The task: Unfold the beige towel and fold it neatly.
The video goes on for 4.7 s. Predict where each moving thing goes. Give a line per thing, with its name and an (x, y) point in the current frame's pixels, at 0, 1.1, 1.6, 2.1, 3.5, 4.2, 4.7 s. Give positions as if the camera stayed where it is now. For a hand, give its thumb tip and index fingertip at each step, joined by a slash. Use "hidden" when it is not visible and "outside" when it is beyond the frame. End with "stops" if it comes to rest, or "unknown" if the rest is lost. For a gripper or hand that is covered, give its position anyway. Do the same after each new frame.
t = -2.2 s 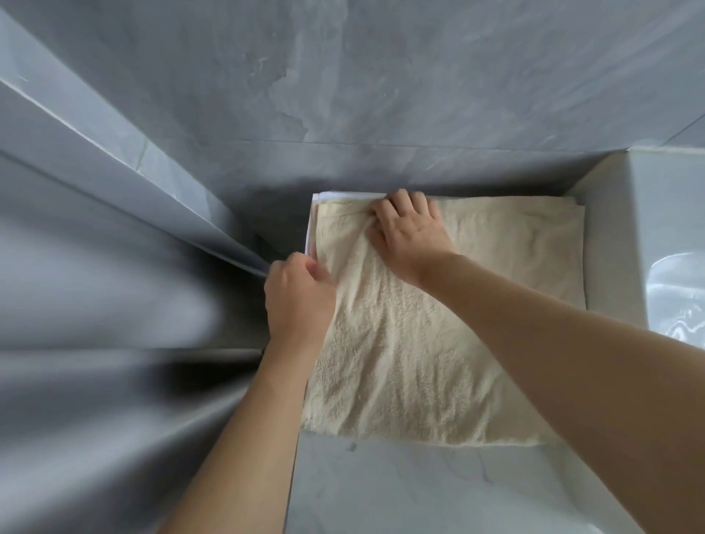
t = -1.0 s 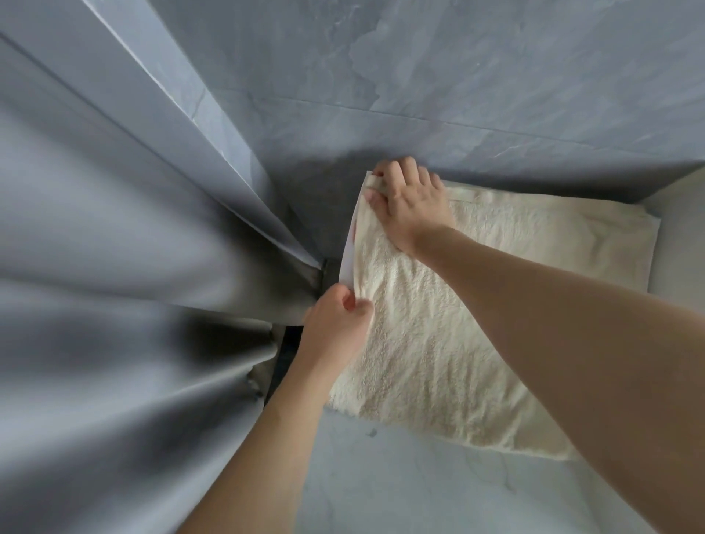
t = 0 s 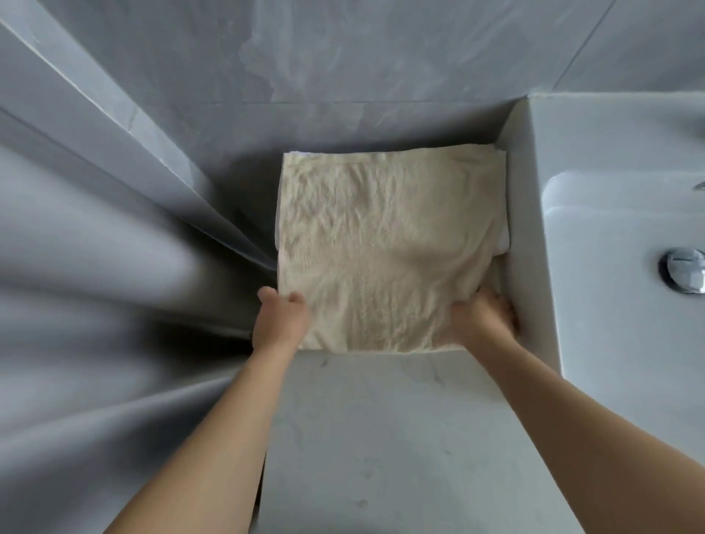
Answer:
beige towel: (391, 251) (400, 248) (394, 223) (389, 198) (423, 196) (418, 199) (392, 199)
left hand: (295, 299)/(285, 300) (415, 349)/(399, 300) (275, 264)/(274, 278) (302, 157)/(304, 169) (416, 146)/(412, 153) (406, 154)/(406, 148) (355, 199)/(339, 161)
right hand: (461, 306)/(477, 301) (481, 300)/(478, 305) (494, 263)/(473, 267) (472, 160)/(470, 170) (483, 191)/(469, 142) (445, 193)/(451, 172) (418, 199)/(441, 160)

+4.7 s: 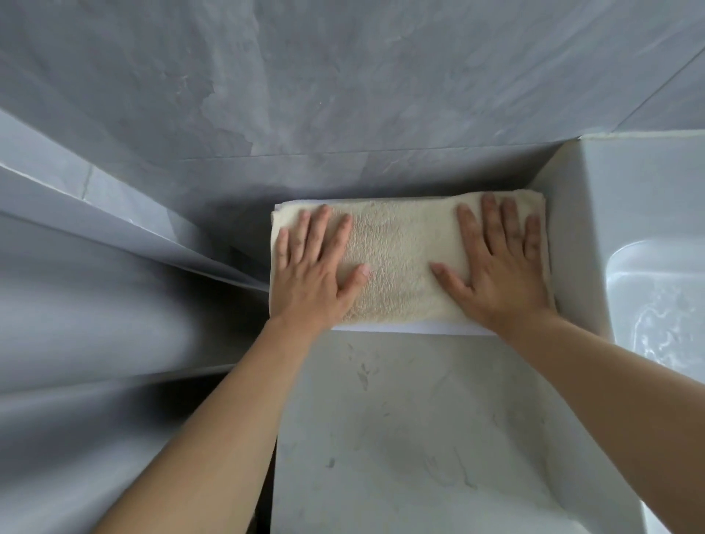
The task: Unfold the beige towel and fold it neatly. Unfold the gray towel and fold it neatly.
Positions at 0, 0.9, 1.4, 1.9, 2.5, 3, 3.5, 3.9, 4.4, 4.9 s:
gray towel with dark stripes: hidden hidden hidden outside outside outside outside outside outside (563, 404)
left hand: (361, 263)/(339, 214) (387, 292)/(366, 248) (585, 475)/(560, 410) outside outside outside outside outside outside outside
right hand: (437, 262)/(464, 209) (494, 324)/(501, 263) (695, 515)/outside outside outside outside outside outside outside outside

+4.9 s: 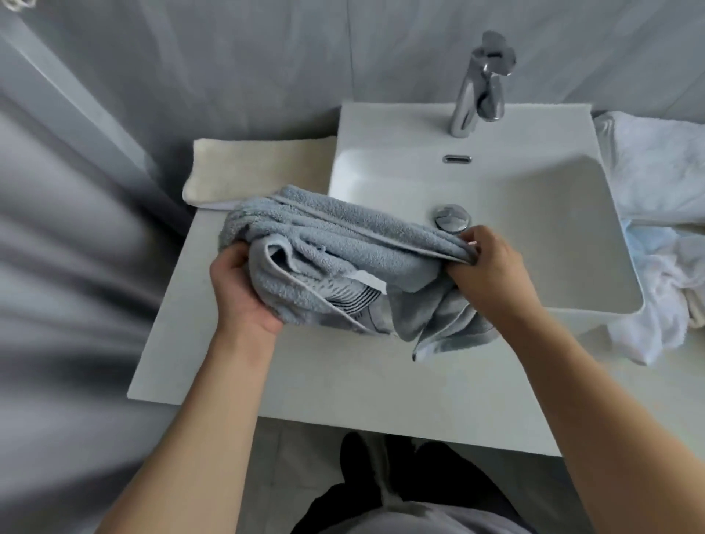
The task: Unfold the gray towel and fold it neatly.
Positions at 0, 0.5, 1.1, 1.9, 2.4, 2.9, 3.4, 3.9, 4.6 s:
gray towel with dark stripes: (352, 264) (301, 307) (276, 339) (276, 316) (297, 262) (297, 264) (302, 265) (299, 271) (304, 283)
left hand: (261, 233)/(283, 211) (223, 275)/(205, 239) (187, 272)/(175, 251) (202, 218)/(205, 221) (170, 134)/(173, 150) (189, 148)/(182, 151) (199, 241)/(198, 252) (186, 259)/(179, 260) (235, 142)/(238, 140)
right hand: (456, 263)/(454, 242) (232, 227)/(219, 226) (258, 210)/(270, 200) (279, 202)/(287, 218) (305, 126)/(305, 141) (296, 161)/(314, 137) (292, 249)/(298, 257) (302, 272)/(319, 250) (300, 146)/(305, 142)

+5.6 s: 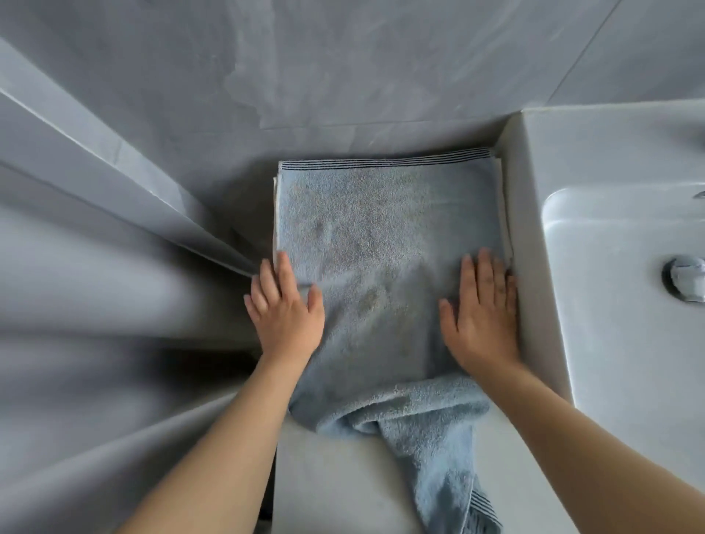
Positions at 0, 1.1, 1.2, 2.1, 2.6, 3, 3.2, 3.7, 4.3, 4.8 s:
gray towel with dark stripes: (391, 308) (405, 354) (407, 357) (417, 388) (413, 443) (410, 427) (402, 402) (403, 374) (398, 343) (395, 320)
left hand: (314, 290)/(277, 256) (365, 461)/(353, 436) (353, 437)/(351, 423) (375, 435)/(384, 432) (291, 533)/outside (357, 466)/(337, 419) (342, 420)/(314, 380) (386, 248)/(366, 208) (377, 227)/(358, 189) (391, 205)/(379, 168)
right hand: (447, 300)/(473, 258) (451, 484)/(447, 478) (474, 464)/(465, 463) (498, 528)/(492, 519) outside (469, 501)/(476, 457) (422, 389)/(428, 343) (432, 352)/(443, 308) (434, 264)/(435, 241) (423, 205)/(430, 171)

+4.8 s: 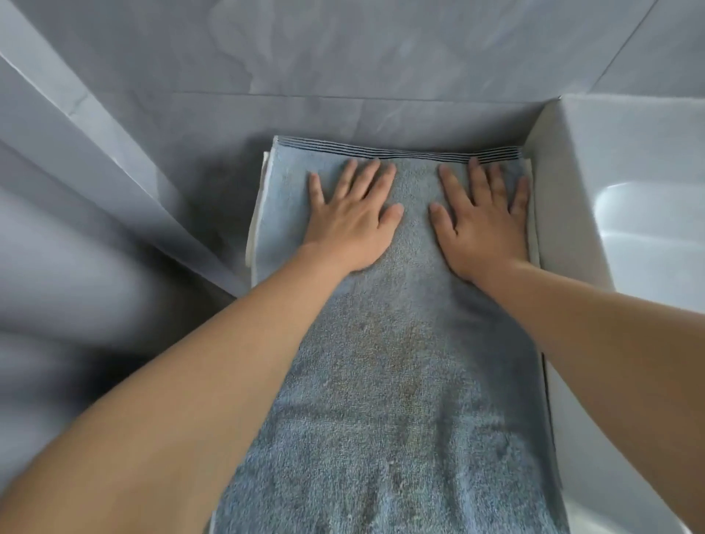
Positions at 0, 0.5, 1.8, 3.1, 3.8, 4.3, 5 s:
gray towel with dark stripes: (391, 347) (392, 345) (390, 395) (395, 426) (388, 470) (387, 497) outside
left hand: (398, 199)/(388, 158) (339, 210)/(324, 167) (355, 364)/(343, 308) (362, 476)/(349, 402) outside outside outside
right hand: (437, 204)/(447, 168) (434, 205)/(445, 168) (421, 333)/(427, 288) (453, 407)/(469, 353) outside/(461, 494) outside outside

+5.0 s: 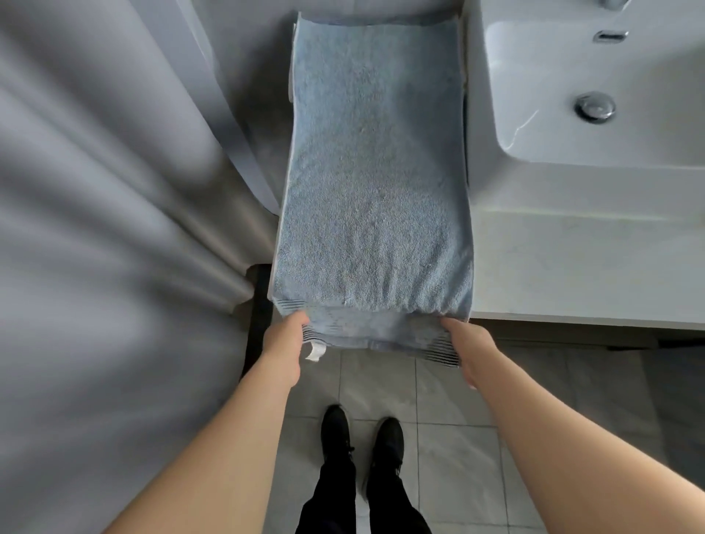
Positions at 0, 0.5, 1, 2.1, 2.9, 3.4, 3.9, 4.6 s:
gray towel with dark stripes: (377, 193) (392, 144) (378, 103) (378, 96) (377, 97) (378, 96) (379, 98) (380, 84)
left hand: (306, 321)/(305, 322) (261, 238)/(271, 220) (284, 68)/(287, 65) (302, 23)/(301, 37) (355, 49)/(354, 37) (330, 58)/(318, 36) (298, 144)/(284, 151) (292, 153)/(295, 153)
right hand: (438, 321)/(440, 328) (506, 240)/(504, 229) (498, 69)/(489, 89) (456, 16)/(462, 19) (392, 48)/(405, 34) (423, 66)/(439, 47) (427, 201)/(428, 194) (452, 135)/(444, 140)

